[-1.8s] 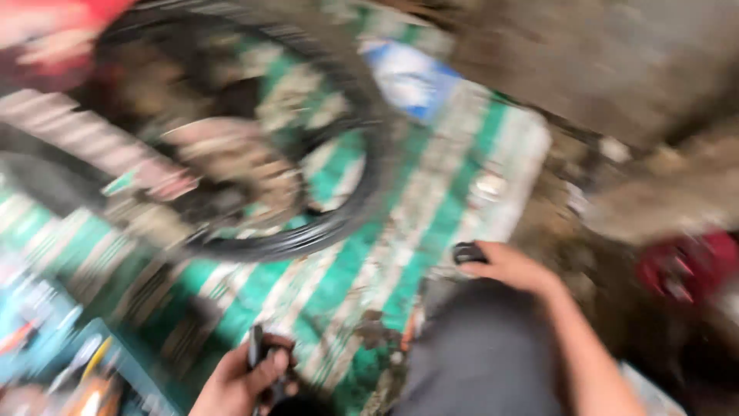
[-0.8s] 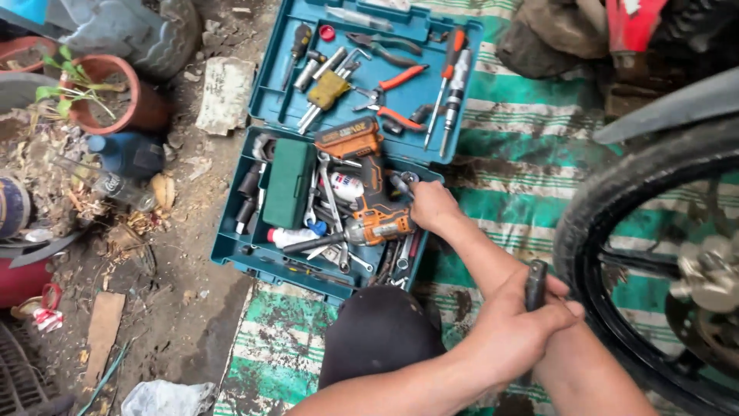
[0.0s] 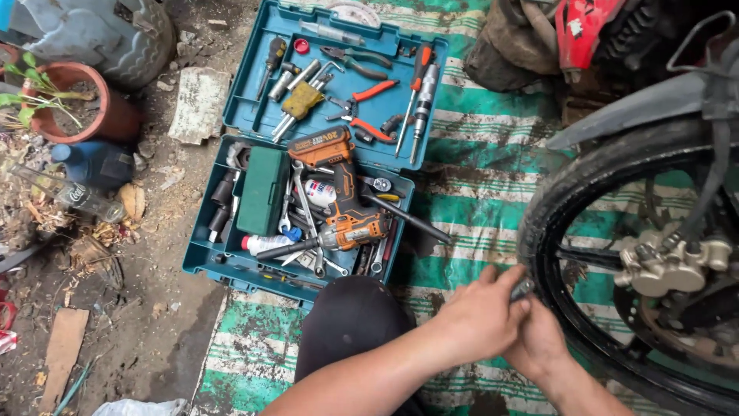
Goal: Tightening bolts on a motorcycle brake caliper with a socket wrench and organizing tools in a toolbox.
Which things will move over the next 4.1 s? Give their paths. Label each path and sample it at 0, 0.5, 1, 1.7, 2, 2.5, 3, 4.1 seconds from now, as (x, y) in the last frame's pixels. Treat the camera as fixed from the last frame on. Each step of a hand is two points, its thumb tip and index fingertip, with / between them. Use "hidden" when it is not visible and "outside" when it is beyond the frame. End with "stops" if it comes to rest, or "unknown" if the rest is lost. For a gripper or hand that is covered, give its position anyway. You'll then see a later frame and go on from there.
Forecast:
dark metal socket extension bar: (521, 290) (456, 270) (491, 336) (534, 341) (519, 348) (521, 357) (553, 335) (723, 386)
orange cordless impact wrench: (343, 188) (343, 188) (343, 188) (348, 188) (329, 97) (341, 88) stops
left hand: (523, 305)/(520, 265) (469, 241)/(475, 233) (522, 267)/(491, 212) (360, 191)/(340, 183) (343, 101)/(323, 84) (363, 83)/(346, 71) (333, 300)/(326, 282) (603, 299)/(634, 334)
right hand: (519, 290)/(495, 288) (524, 300)/(516, 258) (515, 289)/(490, 283) (518, 356)/(507, 339) (510, 364)/(501, 349) (515, 369)/(503, 348) (541, 353)/(541, 328) outside/(710, 378)

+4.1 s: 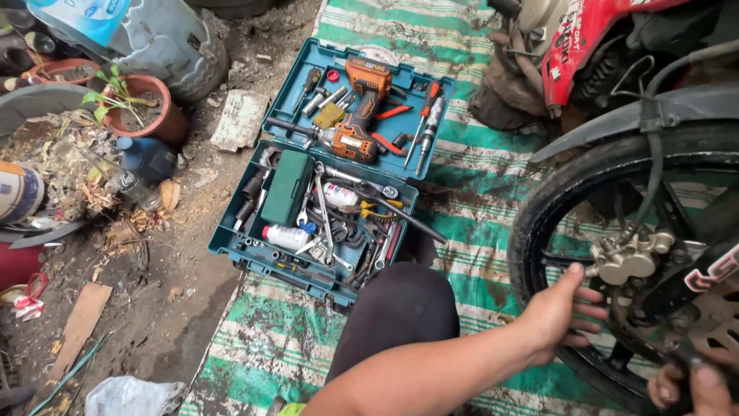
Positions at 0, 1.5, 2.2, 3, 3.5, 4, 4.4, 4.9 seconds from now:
dark metal socket extension bar: (687, 367) hidden outside hidden hidden hidden hidden hidden
small dark socket: hidden (615, 319) outside hidden hidden hidden hidden hidden
left hand: (573, 266)/(601, 302) (599, 264)/(639, 287) (594, 379)/(629, 390) (524, 392)/(527, 400) unknown

